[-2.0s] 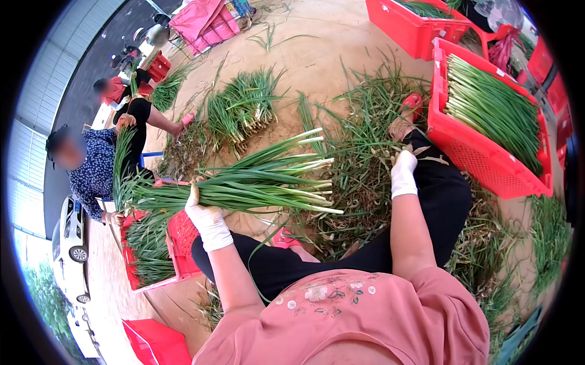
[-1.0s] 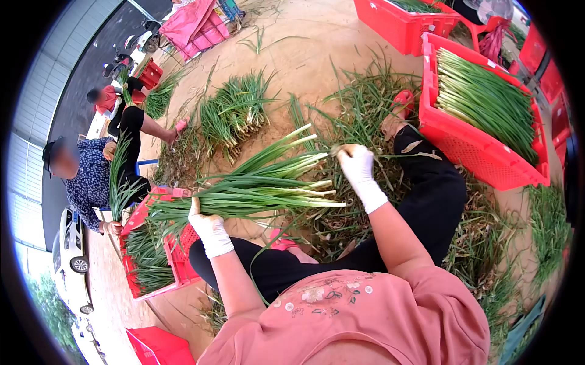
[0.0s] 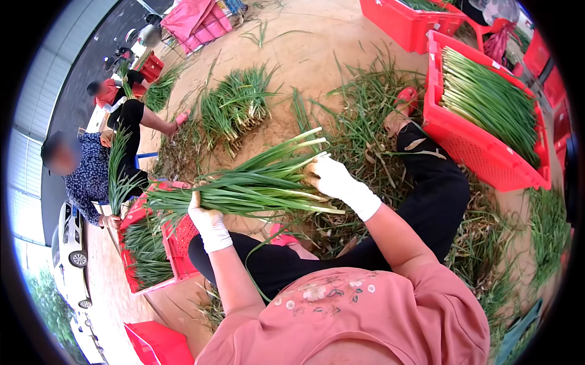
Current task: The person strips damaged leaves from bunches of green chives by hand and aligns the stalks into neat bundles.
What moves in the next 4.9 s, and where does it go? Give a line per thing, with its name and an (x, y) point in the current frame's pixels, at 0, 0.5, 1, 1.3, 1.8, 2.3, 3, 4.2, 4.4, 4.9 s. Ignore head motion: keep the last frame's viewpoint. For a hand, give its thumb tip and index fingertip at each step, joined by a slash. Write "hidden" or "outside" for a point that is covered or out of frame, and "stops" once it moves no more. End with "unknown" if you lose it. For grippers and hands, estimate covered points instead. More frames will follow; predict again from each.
bunch of green chives: (245, 187) (242, 189) (243, 192) (243, 193) (212, 189) (235, 184) (237, 186) (232, 187) stops
left hand: (192, 190)/(199, 182) (188, 188)/(192, 183) (188, 194)/(189, 186) (188, 197)/(189, 188) (151, 205)/(153, 197) (179, 194)/(181, 190) (183, 191)/(187, 187) (179, 195)/(182, 190) (171, 202)/(176, 195) (168, 201)/(175, 192)
right hand: (308, 180)/(310, 174) (305, 189)/(302, 189) (306, 196)/(302, 193) (306, 189)/(300, 187) (334, 166)/(339, 157) (292, 175)/(290, 177) (294, 174)/(289, 175) (298, 167)/(296, 172) (359, 139)/(357, 139) (324, 149)/(319, 149)

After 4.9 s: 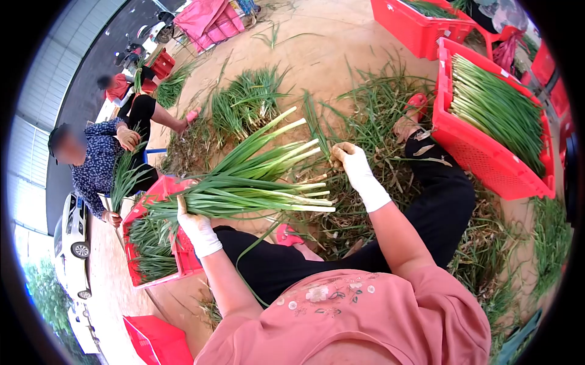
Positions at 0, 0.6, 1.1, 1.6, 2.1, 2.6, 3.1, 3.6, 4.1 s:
bunch of green chives: (238, 185) (247, 185) (252, 184) (261, 184) (248, 183) (247, 183) (239, 184) (246, 183) (245, 183)
left hand: (177, 195)/(184, 187) (187, 189)/(195, 182) (196, 181)/(202, 178) (204, 178)/(212, 174) (187, 183)/(193, 178) (192, 184)/(198, 177) (180, 193)/(187, 183) (187, 194)/(193, 189) (185, 197)/(191, 187)
right hand: (334, 151)/(329, 151) (302, 173)/(303, 166) (304, 176)/(306, 172) (364, 167)/(366, 166) (312, 178)/(310, 177) (318, 171)/(313, 170) (336, 163)/(331, 167) (317, 174)/(314, 173) (349, 160)/(346, 155)

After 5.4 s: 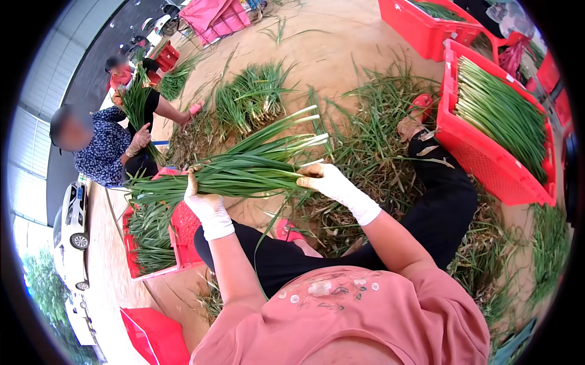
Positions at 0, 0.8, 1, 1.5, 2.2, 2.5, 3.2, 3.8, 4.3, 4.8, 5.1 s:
bunch of green chives: (238, 172) (223, 171) (224, 170) (236, 169) (247, 166) (249, 167) (234, 166) (233, 167) (233, 165) (257, 170) (247, 165)
left hand: (189, 173)/(193, 168) (168, 180)/(173, 175) (170, 180)/(176, 175) (189, 180)/(194, 174) (199, 173)/(206, 167) (201, 173)/(206, 167) (189, 173)/(194, 167) (187, 176)/(192, 172) (187, 172)/(193, 165) (215, 167)/(221, 161) (200, 165)/(208, 159)
right hand: (299, 183)/(299, 176) (400, 155)/(401, 157) (352, 163)/(354, 165) (304, 171)/(301, 172) (316, 162)/(313, 164) (316, 162)/(316, 165) (399, 142)/(399, 145) (298, 175)/(297, 179) (333, 167)/(341, 161) (275, 221)/(273, 215) (333, 171)/(334, 168)

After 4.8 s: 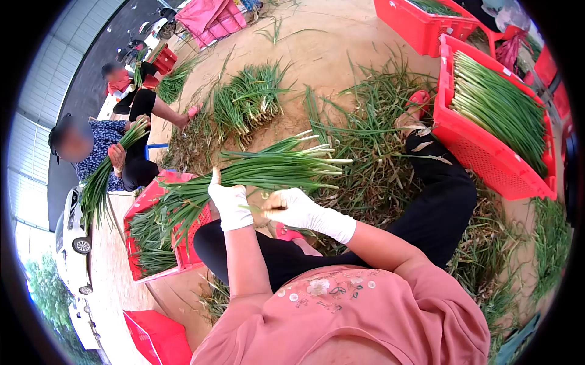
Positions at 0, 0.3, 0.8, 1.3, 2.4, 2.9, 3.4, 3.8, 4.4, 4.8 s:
bunch of green chives: (254, 170) (244, 165) (252, 169) (247, 176) (241, 174) (230, 170) (229, 171) (232, 169) (251, 132) (353, 153)
left hand: (212, 168)/(218, 162) (198, 167)/(205, 161) (205, 168)/(214, 161) (200, 167)/(208, 162) (187, 172)/(193, 166) (182, 175)/(186, 169) (181, 177)/(185, 172) (181, 177)/(186, 171) (259, 126)/(263, 125) (355, 98)/(340, 82)
right hand: (272, 220)/(270, 214) (329, 169)/(330, 166) (292, 227)/(290, 223) (328, 165)/(325, 160) (319, 173)/(317, 171) (329, 183)/(334, 192) (337, 180)/(335, 182) (309, 177)/(308, 185) (295, 198)/(303, 146) (369, 134)/(345, 126)

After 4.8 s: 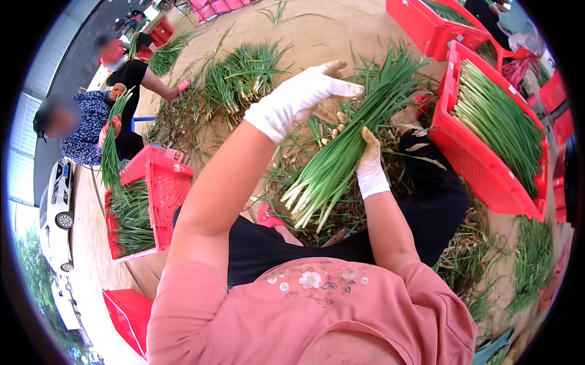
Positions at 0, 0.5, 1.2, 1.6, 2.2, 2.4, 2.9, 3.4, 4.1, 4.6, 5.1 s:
bunch of green chives: (347, 146) (350, 137) (323, 146) stops
left hand: (362, 89)/(345, 70) (320, 201)/(332, 180) (323, 188)/(334, 188) (317, 183)/(332, 188) (326, 196)/(336, 192) (328, 200)/(336, 193) (331, 200)/(335, 191) (327, 200)/(331, 189) (326, 198)/(332, 189) (323, 194)/(329, 190) (324, 196)/(326, 186)
right hand: (367, 128)/(342, 117) (371, 111)/(345, 101) (336, 159)/(334, 165) (324, 189)/(329, 193) (332, 191)/(334, 194) (331, 191)/(332, 192) (336, 184)/(338, 184) (334, 188)/(332, 186) (332, 196)/(332, 192) (338, 196)/(333, 192) (322, 184)/(322, 184)

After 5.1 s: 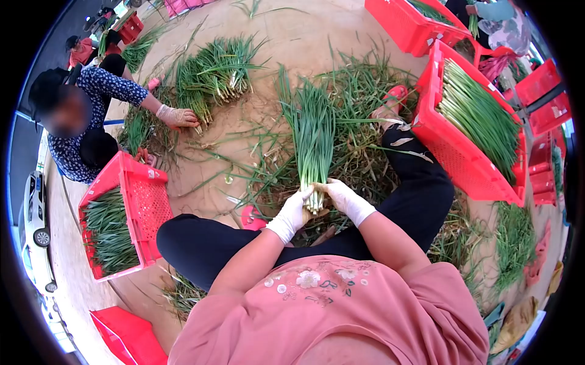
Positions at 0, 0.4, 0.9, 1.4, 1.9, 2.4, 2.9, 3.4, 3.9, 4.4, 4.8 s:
bunch of green chives: (312, 144) (310, 145) (304, 145) (291, 139) (258, 141) (264, 139) (250, 107) (313, 140) stops
left hand: (317, 195)/(317, 186) (313, 199)/(313, 187) (301, 200)/(306, 188) (278, 206)/(277, 189) (234, 215)/(234, 196) (236, 216)/(235, 192) (246, 184)/(246, 159) (312, 199)/(288, 175) (311, 188)/(312, 186) (310, 199)/(305, 184) (314, 198)/(311, 183)
right hand: (312, 184)/(311, 183) (316, 151)/(325, 142) (367, 131)/(367, 129) (312, 125)/(312, 125) (351, 96)/(347, 95) (360, 110)/(360, 111) (317, 154)/(319, 164) (300, 175)/(296, 176) (315, 175)/(309, 178) (315, 166)/(320, 167) (314, 173)/(313, 173)

